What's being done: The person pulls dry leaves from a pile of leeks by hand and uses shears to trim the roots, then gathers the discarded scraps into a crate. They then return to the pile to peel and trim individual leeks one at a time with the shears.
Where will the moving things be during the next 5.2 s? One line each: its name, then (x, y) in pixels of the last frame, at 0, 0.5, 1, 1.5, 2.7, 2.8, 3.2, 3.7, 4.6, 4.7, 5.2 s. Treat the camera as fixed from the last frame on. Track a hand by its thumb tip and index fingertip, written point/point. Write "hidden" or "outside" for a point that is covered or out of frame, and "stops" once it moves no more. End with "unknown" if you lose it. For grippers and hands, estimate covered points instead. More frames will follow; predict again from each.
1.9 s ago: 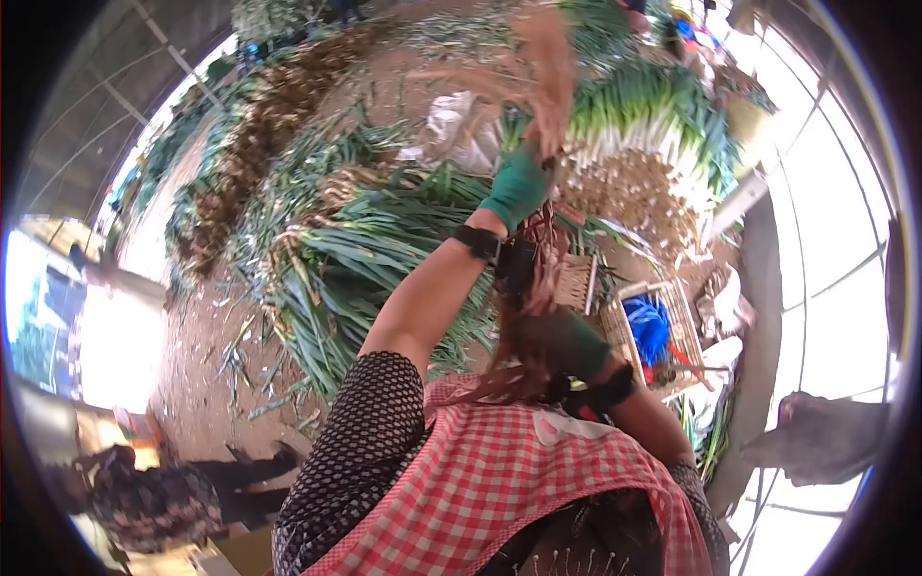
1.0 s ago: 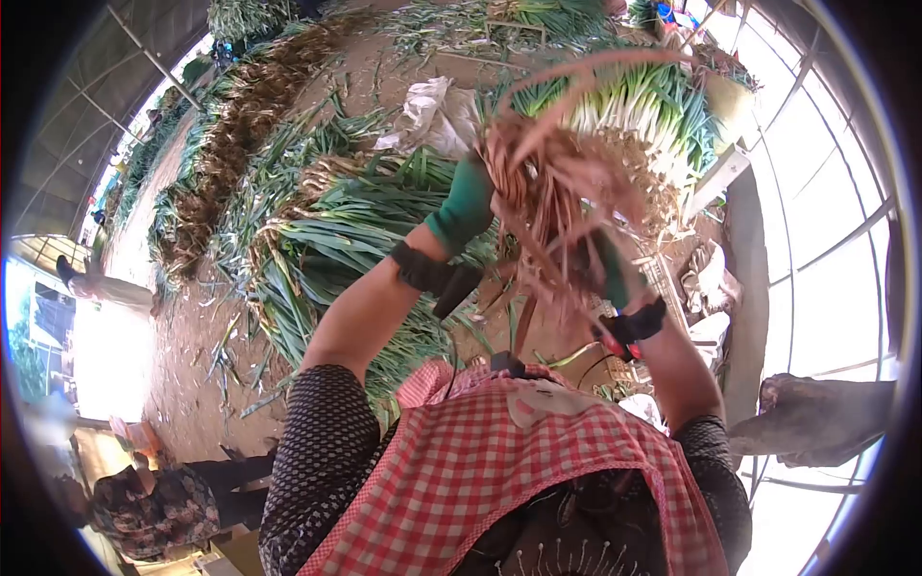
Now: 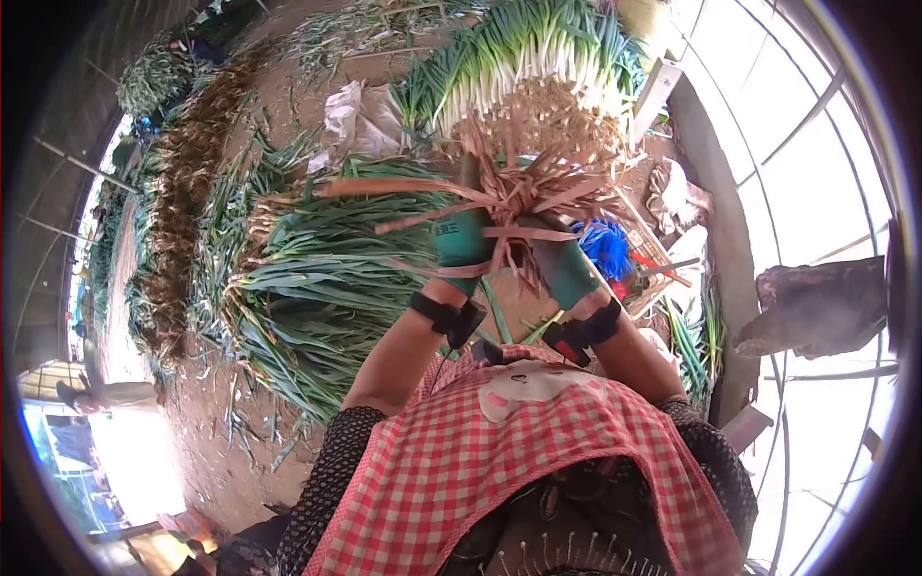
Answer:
bundle of dry brown strips: (514, 199) (463, 209) (419, 155) (407, 128) (332, 115) (342, 110) (384, 52) outside hidden hidden hidden
left hand: (499, 225)/(497, 199) (452, 251)/(454, 232) (405, 196)/(407, 188) (397, 150)/(395, 141) (328, 131)/(331, 126) (329, 129)/(333, 123) (333, 105)/(336, 97) (341, 94)/(341, 90) (365, 238)/(368, 247) (348, 224)/(351, 231) (252, 39)/(251, 36)
right hand: (516, 230)/(508, 234) (474, 244)/(471, 233) (409, 185)/(411, 173) (406, 145)/(408, 137) (351, 114)/(350, 112) (351, 114)/(349, 113) (400, 53)/(396, 53) outside (428, 146)/(435, 148) (431, 147)/(437, 148) (418, 121)/(421, 123)

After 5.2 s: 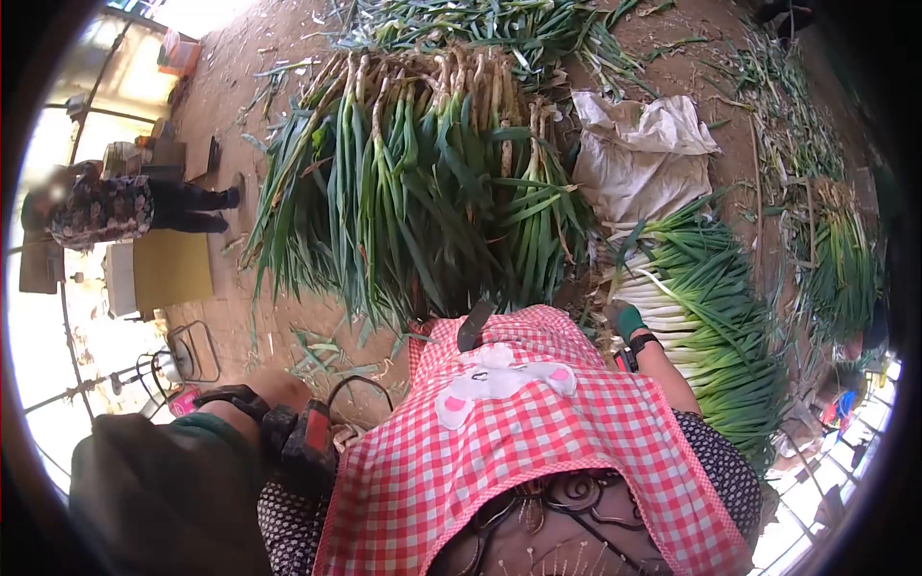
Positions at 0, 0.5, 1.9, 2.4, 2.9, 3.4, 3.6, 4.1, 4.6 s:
left hand: (406, 525)/(450, 514) (395, 277)/(448, 238) (474, 350)/(464, 339) (459, 369)/(454, 361) (438, 356)/(437, 350) (454, 337)/(462, 328) (489, 336)/(499, 329) (548, 365)/(557, 364) (543, 362)/(548, 365)
right hand: (601, 313)/(603, 312) (576, 321)/(573, 324) (556, 325)/(563, 321) (542, 310)/(554, 302) (531, 321)/(543, 318) (545, 339)/(544, 347) (549, 365)/(547, 371) (540, 387)/(538, 393) (521, 394)/(526, 398)

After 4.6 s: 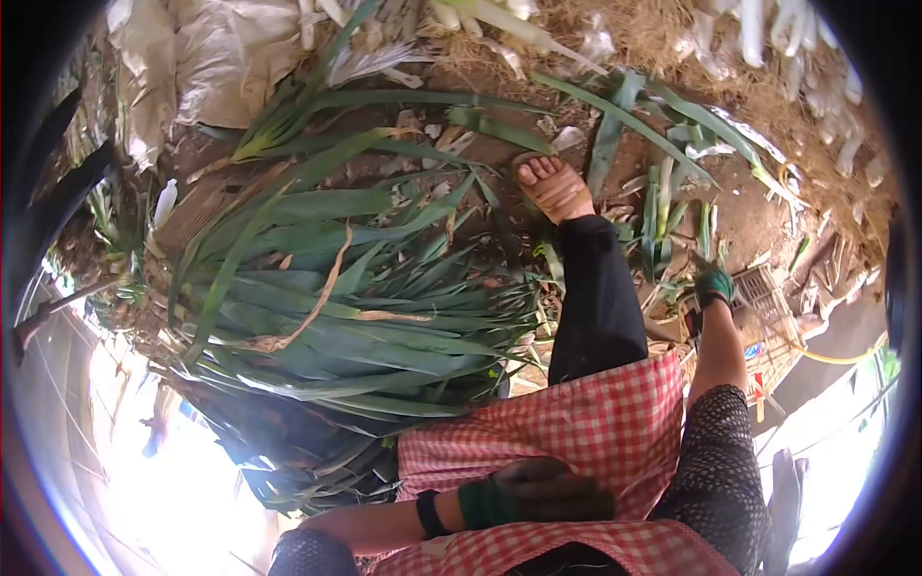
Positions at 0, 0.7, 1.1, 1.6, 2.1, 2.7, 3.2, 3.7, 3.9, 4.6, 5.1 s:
metal air nozzle gun with hose: (703, 264) outside (215, 541) (216, 462) (213, 378) (174, 466) (193, 392) (195, 387) (200, 386) (193, 419) (243, 512)
handful of muddy leeks: hidden hidden (201, 347) (201, 347) (195, 341) (168, 439) (174, 357) stops
leek with dry outer leaf: hidden hidden hidden hidden hidden hidden (146, 310) (146, 310) (146, 310) (173, 258) (92, 453)
left hand: (572, 519)/(601, 495) outside (222, 562)/(226, 541) (210, 463)/(210, 452) (215, 383)/(215, 374) (180, 464)/(174, 458) (190, 387)/(192, 384) (198, 388)/(203, 384) (203, 385)/(207, 385) (185, 414)/(190, 406) (228, 516)/(235, 492)
right hand: (699, 277)/(711, 261) outside (195, 558)/(191, 538) (178, 374)/(171, 352) (208, 366)/(203, 340) (156, 438)/(154, 421) (138, 282)/(146, 281) (259, 148)/(258, 132) (239, 162)/(240, 148) (227, 228)/(215, 203) (101, 433)/(87, 398)

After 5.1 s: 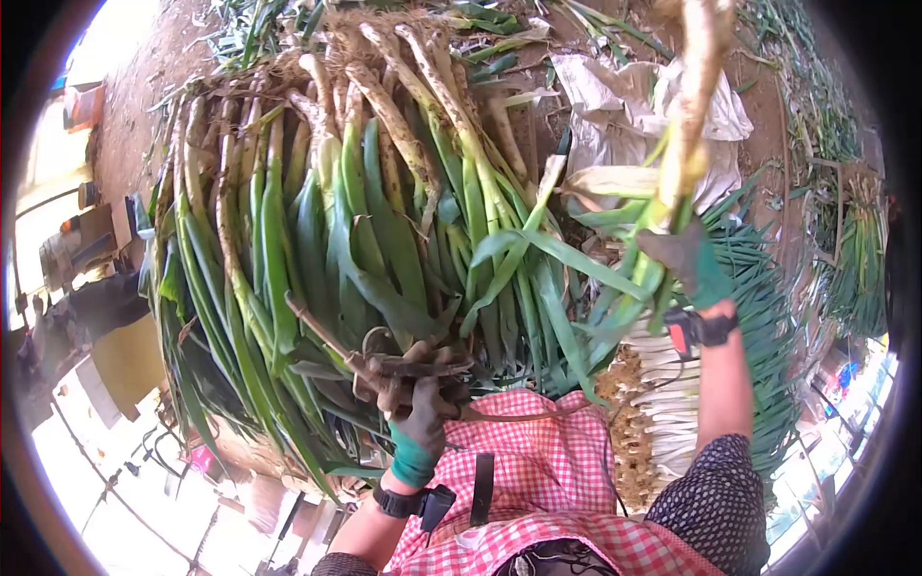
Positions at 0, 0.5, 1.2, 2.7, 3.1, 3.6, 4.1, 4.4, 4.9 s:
metal air nozzle gun with hose: (382, 372) (239, 483) (439, 330) (528, 361) (526, 335) (471, 339) (487, 322) (497, 331) (584, 325)
leek with dry outer leaf: (666, 216) (381, 225) (434, 211) stops
slender leek with long blue-green leaves: hidden hidden hidden (562, 202) (562, 202) (562, 202) (555, 171) (558, 171) (640, 334)
left hand: (428, 377)/(420, 347) (271, 497)/(277, 453) (491, 359)/(477, 320) (534, 395)/(525, 396) (538, 376)/(531, 377) (511, 357)/(521, 354) (518, 345)/(529, 328) (524, 351)/(530, 337) (601, 334)/(611, 330)
right hand: (639, 237)/(649, 208) (369, 269)/(383, 223) (442, 410)/(464, 359) (509, 446)/(528, 426) (513, 354)/(525, 342) (596, 314)/(597, 309) (547, 223)/(564, 215) (554, 218)/(556, 214) (646, 363)/(641, 354)

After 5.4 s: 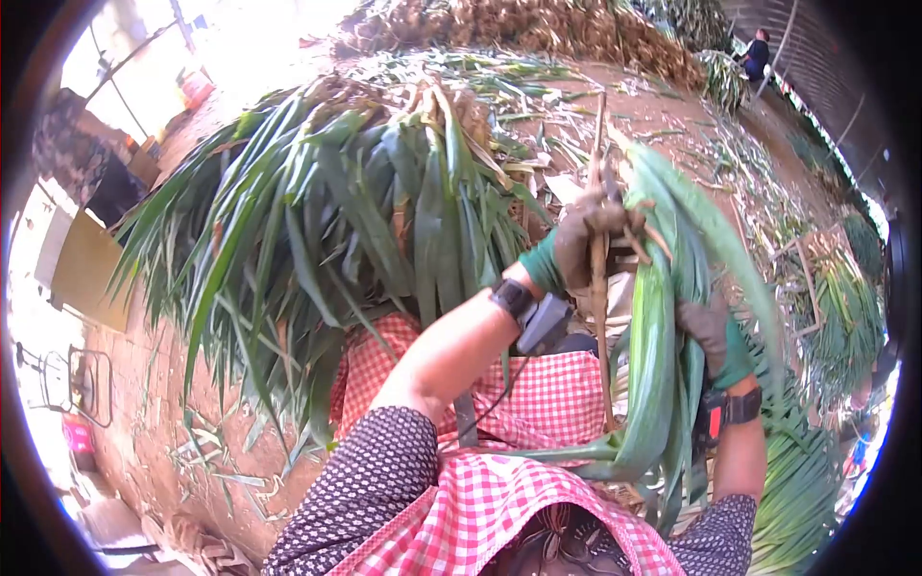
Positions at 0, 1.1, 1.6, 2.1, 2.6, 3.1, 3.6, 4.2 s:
metal air nozzle gun with hose: (599, 202) (543, 173) (572, 199) (580, 180) (529, 257) (514, 290) (502, 222) (512, 236)
leek with dry outer leaf: (454, 151) (454, 151) (454, 151) (480, 125) (486, 232) (483, 243) (485, 230) (490, 224)
slender leek with long blue-green leaves: (655, 245) (394, 158) stops
left hand: (618, 203)/(639, 209) (573, 200)/(580, 198) (568, 168)/(544, 168) (494, 137)/(464, 115) (495, 238)/(490, 244) (475, 233)/(469, 243) (477, 225)/(474, 243) (495, 233)/(492, 238)
right hand: (691, 309)/(673, 299) (592, 217)/(588, 197) (559, 210)/(559, 216) (574, 189)/(562, 187) (518, 275)/(513, 282) (514, 310)/(520, 304) (499, 229)/(509, 232) (511, 242)/(519, 248)

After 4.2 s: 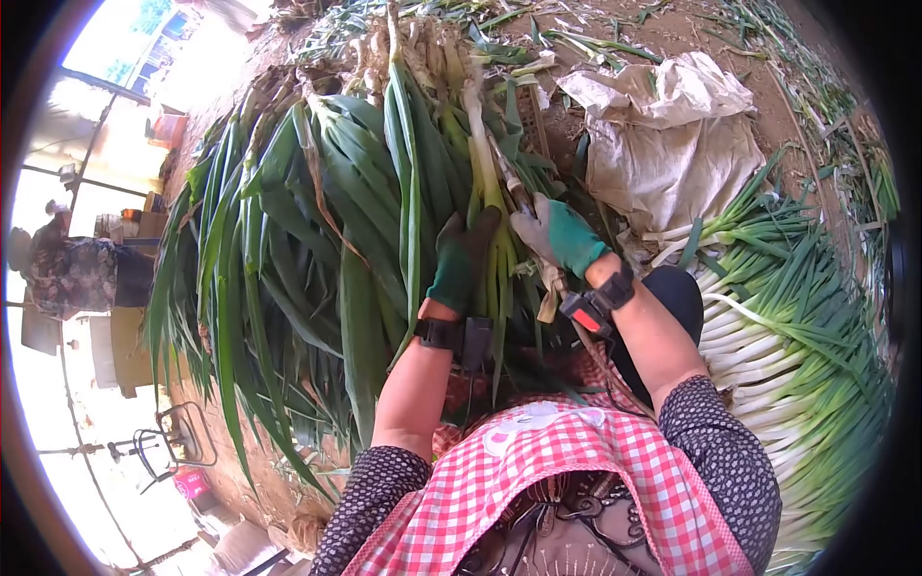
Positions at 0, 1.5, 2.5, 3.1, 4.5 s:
metal air nozzle gun with hose: (521, 202) (543, 236) (522, 189) (548, 253) (611, 230)
slender leek with long blue-green leaves: (406, 137) (483, 181) (493, 183) (492, 182) (568, 178)
left hand: (495, 213)/(496, 213) (496, 256)/(492, 243) (500, 257)/(496, 246) (496, 254)/(493, 245) (602, 253)/(589, 233)
right hand: (520, 214)/(536, 210) (548, 262)/(560, 246) (521, 215)/(544, 211) (553, 280)/(568, 266) (602, 260)/(619, 240)

